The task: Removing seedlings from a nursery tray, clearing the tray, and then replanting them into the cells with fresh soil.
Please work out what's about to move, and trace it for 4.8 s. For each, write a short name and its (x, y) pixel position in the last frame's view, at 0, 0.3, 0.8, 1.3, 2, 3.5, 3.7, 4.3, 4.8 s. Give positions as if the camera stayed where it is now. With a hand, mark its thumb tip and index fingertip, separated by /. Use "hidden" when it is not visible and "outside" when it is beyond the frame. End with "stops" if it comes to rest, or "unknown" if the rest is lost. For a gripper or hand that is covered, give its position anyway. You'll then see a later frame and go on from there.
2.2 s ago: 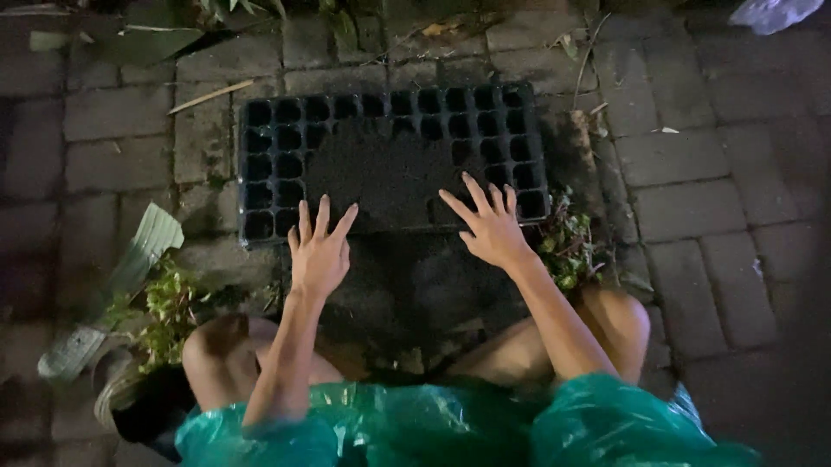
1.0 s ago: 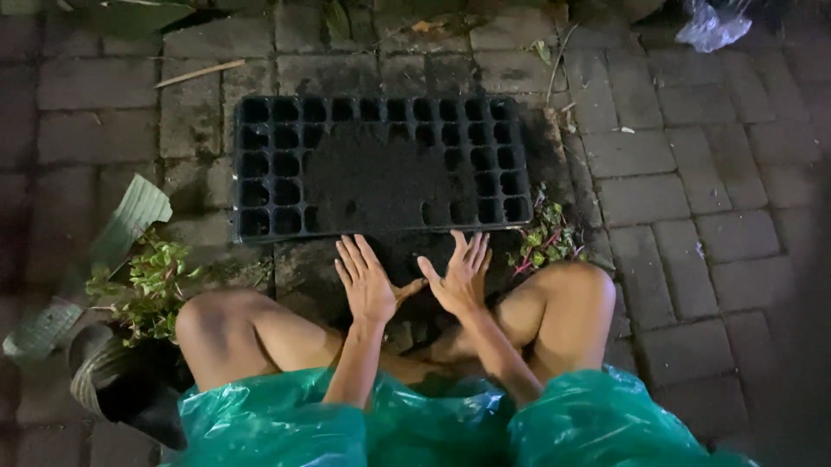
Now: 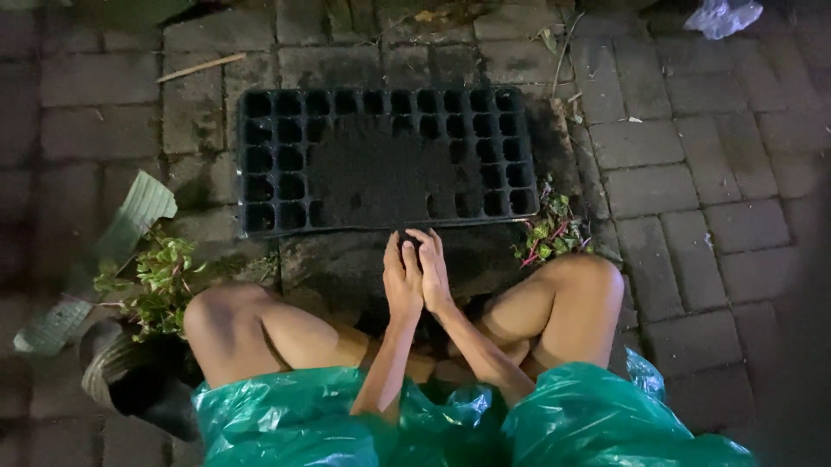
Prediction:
handful of dark soil: (409, 246) (413, 243) (434, 242) (451, 131) hidden hidden hidden hidden hidden
left hand: (407, 247)/(395, 233) (403, 243)/(392, 236) (410, 230)/(423, 227) (435, 116)/(442, 111) (432, 167)/(383, 129) (455, 178)/(446, 153) (387, 188)/(351, 151) (432, 184)/(425, 152) (369, 144)/(366, 124)
right hand: (423, 246)/(408, 233) (426, 242)/(419, 230) (458, 223)/(439, 229) (467, 114)/(450, 110) (474, 160)/(479, 135) (477, 163)/(474, 142) (450, 189)/(457, 155) (436, 206)/(436, 177) (436, 203)/(443, 161)

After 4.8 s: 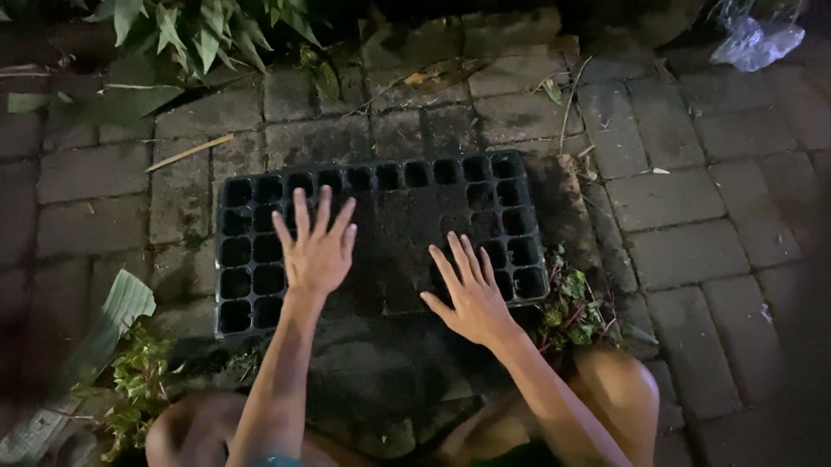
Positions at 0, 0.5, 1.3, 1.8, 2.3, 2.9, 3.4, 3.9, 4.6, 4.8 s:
left hand: (351, 230)/(349, 206) (313, 217)/(297, 195) (299, 187)/(278, 180) (346, 215)/(321, 192) (446, 245)/(429, 208) (461, 238)/(455, 205) (419, 282)/(386, 247) (510, 290)/(498, 255) (517, 314)/(526, 299) (488, 343)/(499, 326)
right hand: (425, 295)/(431, 247) (426, 290)/(431, 247) (418, 291)/(426, 247) (413, 303)/(428, 247) (426, 314)/(445, 252) (447, 299)/(450, 255) (469, 312)/(487, 231) (509, 290)/(507, 228) (549, 259)/(561, 259) (555, 253)/(572, 271)

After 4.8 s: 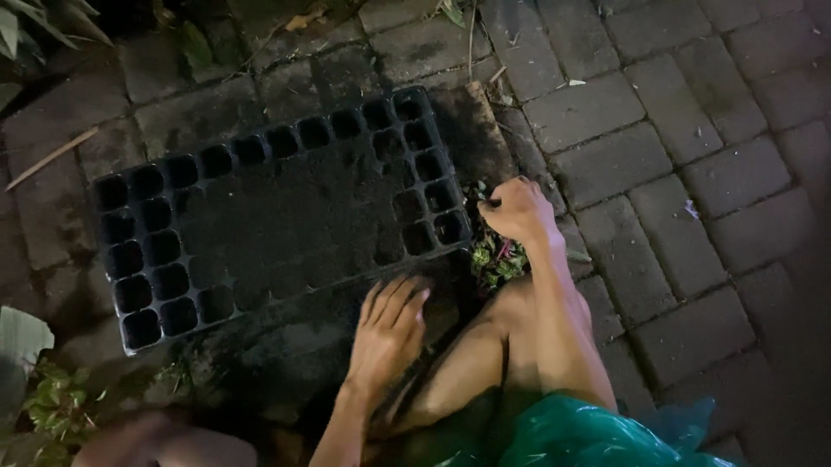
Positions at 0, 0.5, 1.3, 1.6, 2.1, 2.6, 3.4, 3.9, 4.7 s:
small green seedling: (484, 196) (480, 195) (369, 175) (244, 171) (204, 171) (219, 177) stops
leafy seedling with pink stem: hidden hidden hidden hidden hidden hidden (526, 209) (425, 256) (388, 264)
left hand: (417, 308)/(425, 288) (361, 326)/(360, 310) (372, 321)/(375, 295) (373, 322)/(376, 297) (375, 320)/(376, 311) (379, 312)/(384, 285) (381, 305)/(391, 290) (377, 296)/(387, 275) (350, 282)/(355, 269)
right hand: (480, 198)/(499, 213) (485, 207)/(495, 199) (363, 194)/(370, 165) (244, 189)/(240, 176) (206, 192)/(199, 187) (272, 199)/(260, 170) (524, 223)/(527, 212) (444, 272)/(445, 257) (364, 290)/(380, 269)

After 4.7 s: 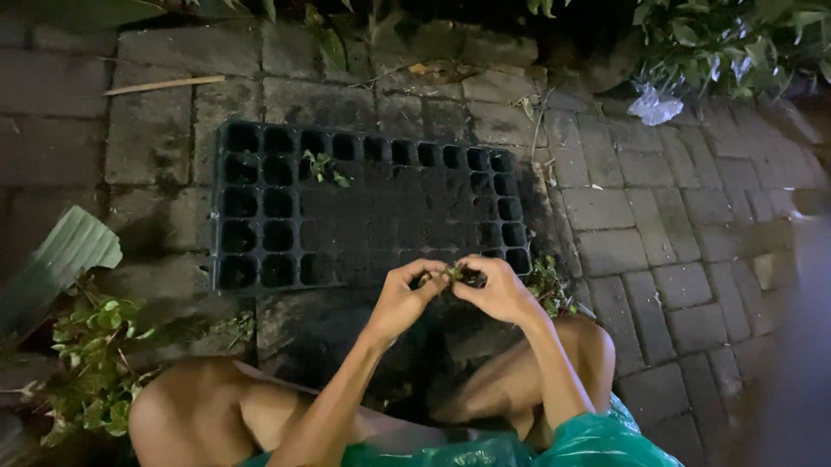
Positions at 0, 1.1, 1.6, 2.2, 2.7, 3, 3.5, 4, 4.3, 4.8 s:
leafy seedling with pink stem: (453, 274) (369, 160) (366, 162) (333, 170) (333, 161) (356, 154) stops
bunch of leafy seedlings: hidden hidden hidden hidden hidden hidden (526, 276) (532, 270) (521, 267) (431, 313)
left hand: (446, 275)/(448, 266) (402, 239)/(417, 233) (406, 243)/(419, 235) (407, 244)/(419, 235) (409, 243)/(418, 234) (412, 251)/(420, 240) (422, 285)/(425, 272) (418, 296)/(421, 287) (407, 307)/(416, 295) (420, 320)/(418, 305)
right hand: (445, 287)/(452, 275) (368, 162)/(364, 165) (367, 168)/(366, 164) (348, 165)/(349, 172) (340, 161)/(333, 153) (441, 192)/(439, 170) (520, 288)/(542, 247) (542, 267)/(546, 250) (538, 282)/(542, 262) (457, 308)/(448, 291)

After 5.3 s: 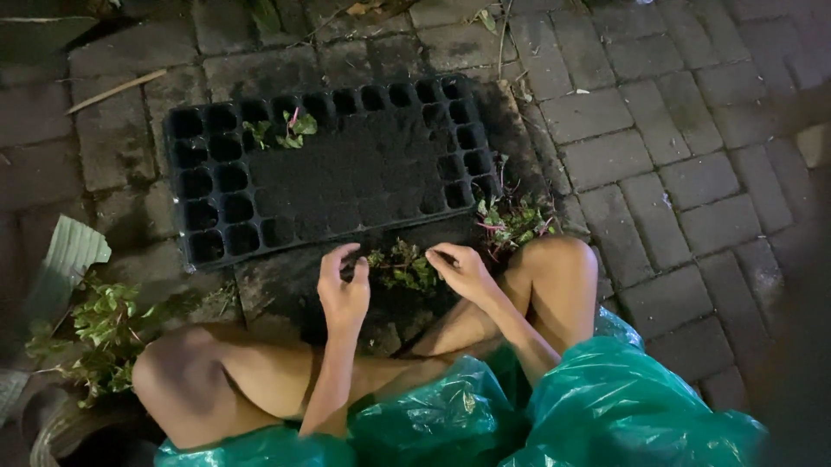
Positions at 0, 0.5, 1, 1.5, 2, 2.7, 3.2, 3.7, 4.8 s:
bunch of leafy seedlings: (405, 266) (404, 263) (395, 273) (449, 269) (449, 269) (449, 269) (431, 267) (417, 266) (397, 279)
thin pink stem cutting: hidden (395, 272) (339, 246) (243, 173) hidden hidden hidden hidden hidden
thin pink stem cutting: hidden hidden hidden hidden hidden hidden hidden (364, 255) (338, 266)
left hand: (364, 261)/(362, 246) (385, 273)/(385, 265) (337, 252)/(337, 248) (239, 180)/(241, 173) (248, 175)/(247, 163) (397, 263)/(406, 247) (362, 263)/(361, 261) (360, 256)/(357, 255) (325, 267)/(325, 262)
right hand: (431, 257)/(427, 256) (422, 261)/(425, 255) (407, 269)/(409, 253) (406, 266)/(413, 256) (409, 261)/(412, 252) (417, 260)/(406, 250) (406, 272)/(398, 251) (400, 256)/(394, 243) (384, 294)/(376, 259)

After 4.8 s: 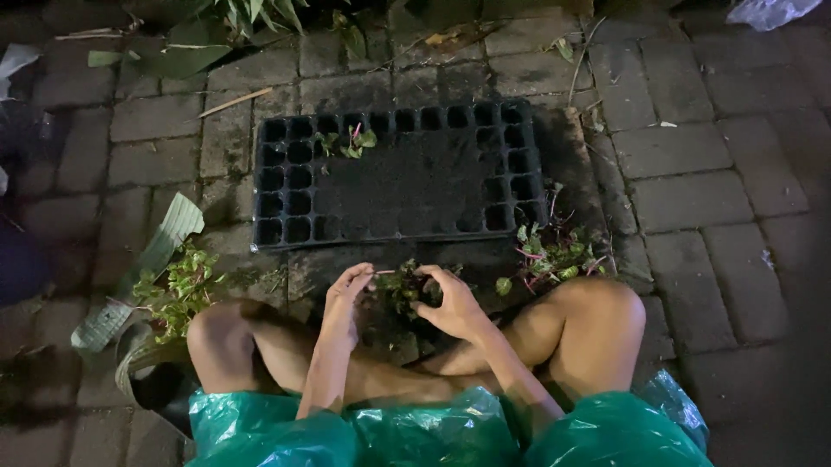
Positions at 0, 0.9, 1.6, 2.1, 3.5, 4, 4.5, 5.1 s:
bunch of leafy seedlings: (406, 289) (405, 288) (419, 273) (426, 278) (414, 289) stops
thin pink stem cutting: (382, 272) (316, 190) hidden hidden hidden hidden hidden hidden
leafy seedling with pink stem: hidden hidden hidden (417, 256) (358, 137) (353, 144) stops
small pale green seedling: hidden hidden hidden hidden hidden hidden (449, 268) (447, 287)
left hand: (368, 272)/(371, 267) (319, 203)/(318, 184) (426, 294)/(425, 264) (413, 295)/(425, 270) (375, 155)/(378, 154) (396, 263)/(394, 254) (368, 282)/(367, 269) (304, 342)/(351, 315)
right hand: (413, 305)/(414, 272) (414, 302)/(407, 286) (438, 267)/(433, 247) (438, 266)/(430, 250) (442, 247)/(444, 246) (459, 248)/(459, 244) (456, 285)/(454, 264) (451, 302)/(445, 277)

